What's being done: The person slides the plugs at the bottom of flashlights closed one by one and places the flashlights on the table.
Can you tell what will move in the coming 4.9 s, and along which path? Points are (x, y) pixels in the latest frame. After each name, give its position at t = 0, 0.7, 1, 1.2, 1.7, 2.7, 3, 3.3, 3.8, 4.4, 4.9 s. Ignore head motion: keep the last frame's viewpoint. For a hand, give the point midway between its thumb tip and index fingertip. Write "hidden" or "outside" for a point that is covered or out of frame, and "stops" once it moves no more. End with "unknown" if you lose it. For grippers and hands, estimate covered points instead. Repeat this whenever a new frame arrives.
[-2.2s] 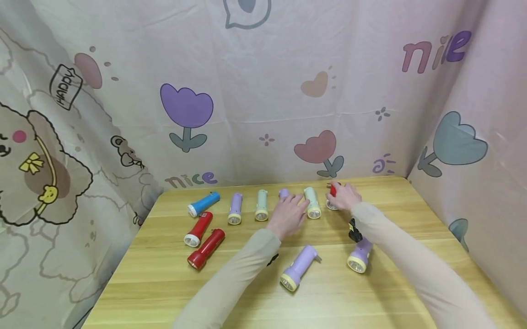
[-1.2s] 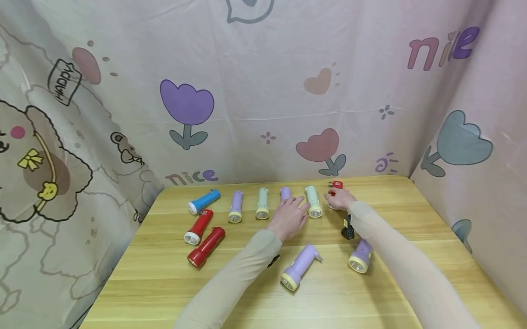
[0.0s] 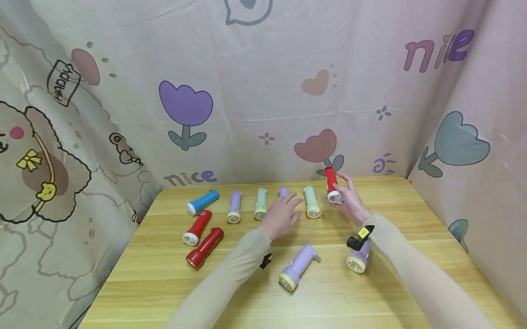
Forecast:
red flashlight with white head: (332, 185) (327, 193) (323, 199) (318, 203) (313, 205) (311, 213) (311, 214) (311, 214) (311, 216) (309, 217) (308, 221)
left hand: (298, 206) (288, 200) (289, 197) (288, 195) (291, 194) (294, 204) (294, 206) (293, 206) (293, 209) stops
right hand: (334, 180) (319, 194) (315, 194) (311, 199) (303, 211) (304, 220) (304, 221) (304, 221) (303, 221) (301, 222) (299, 227)

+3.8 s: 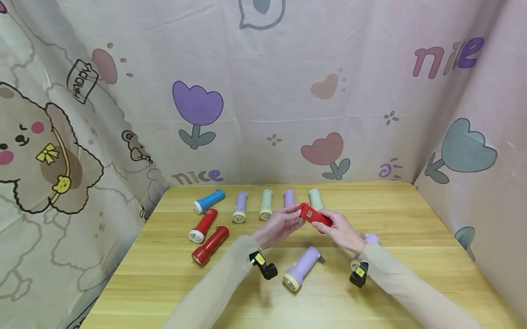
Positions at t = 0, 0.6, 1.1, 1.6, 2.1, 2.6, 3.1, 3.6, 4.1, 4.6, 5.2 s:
red flashlight with white head: (316, 218) (315, 218) (314, 222) (314, 221) (315, 222) (316, 219) (316, 218) (315, 218) (316, 219) (319, 223) (317, 229)
right hand: (308, 222) (306, 223) (304, 228) (304, 227) (308, 226) (308, 224) (307, 220) (306, 220) (307, 222) (310, 227) (309, 233)

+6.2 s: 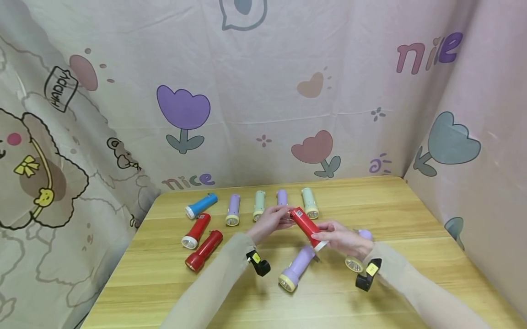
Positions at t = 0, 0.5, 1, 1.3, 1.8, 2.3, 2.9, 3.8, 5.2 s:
red flashlight with white head: (308, 228) (319, 219) (334, 202) (337, 193) (334, 191) (335, 197) (338, 198) stops
left hand: (289, 210) (288, 215) (291, 218) (293, 220) (293, 219) (295, 221) (294, 223) (294, 227) (293, 228)
right hand: (306, 237) (316, 226) (328, 205) (330, 197) (329, 195) (331, 202) (334, 204) (339, 206) (337, 202)

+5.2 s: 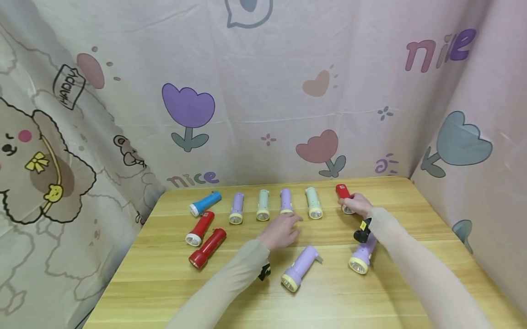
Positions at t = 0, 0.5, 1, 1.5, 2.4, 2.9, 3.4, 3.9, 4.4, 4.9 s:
purple flashlight with yellow head: (362, 252) (362, 252) (362, 252) (362, 252) (362, 251) (354, 250) (347, 243) (340, 236) (338, 229) (340, 221)
left hand: (297, 227) (298, 225) (318, 225) (331, 239) (331, 244) (323, 241) (309, 232) (303, 221) (297, 213) (296, 209)
right hand: (341, 203) (347, 190) (361, 202) (362, 231) (347, 248) (337, 256) (333, 250) (331, 240) (336, 223) (333, 222)

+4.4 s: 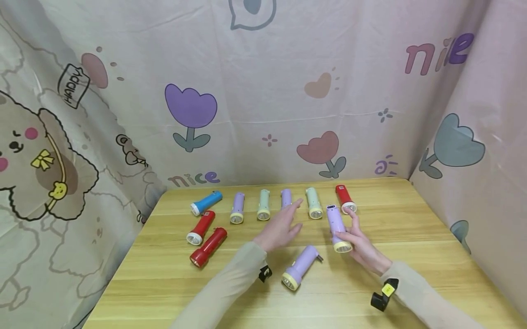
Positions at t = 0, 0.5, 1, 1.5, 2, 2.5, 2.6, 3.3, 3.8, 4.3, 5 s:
purple flashlight with yellow head: (338, 228) (340, 221) (337, 219) (334, 214) (326, 212) (324, 213) (324, 214) (324, 217) (323, 218) (323, 219) (322, 223)
left hand: (298, 212) (297, 208) (297, 206) (296, 199) (303, 197) (305, 203) (306, 205) (306, 209) stops
right hand: (337, 222) (333, 222) (333, 212) (326, 208) (320, 212) (318, 213) (318, 214) (318, 217) (318, 218) (317, 219) (315, 223)

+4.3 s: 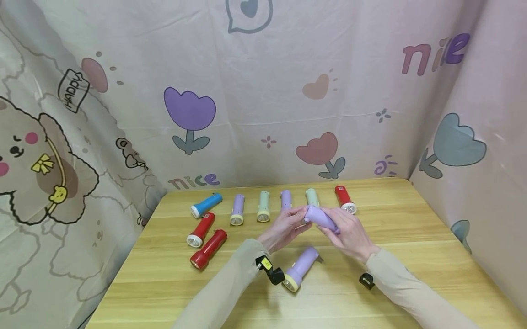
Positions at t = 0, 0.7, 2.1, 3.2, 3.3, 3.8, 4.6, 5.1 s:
purple flashlight with yellow head: (322, 219) (322, 224) (324, 224) (319, 225) (319, 225) (318, 226) (321, 237) (342, 240)
left hand: (305, 212) (306, 214) (307, 211) (303, 212) (302, 212) (301, 210) (301, 215) (308, 224)
right hand: (316, 220) (314, 224) (317, 224) (313, 227) (311, 228) (310, 228) (313, 240) (335, 240)

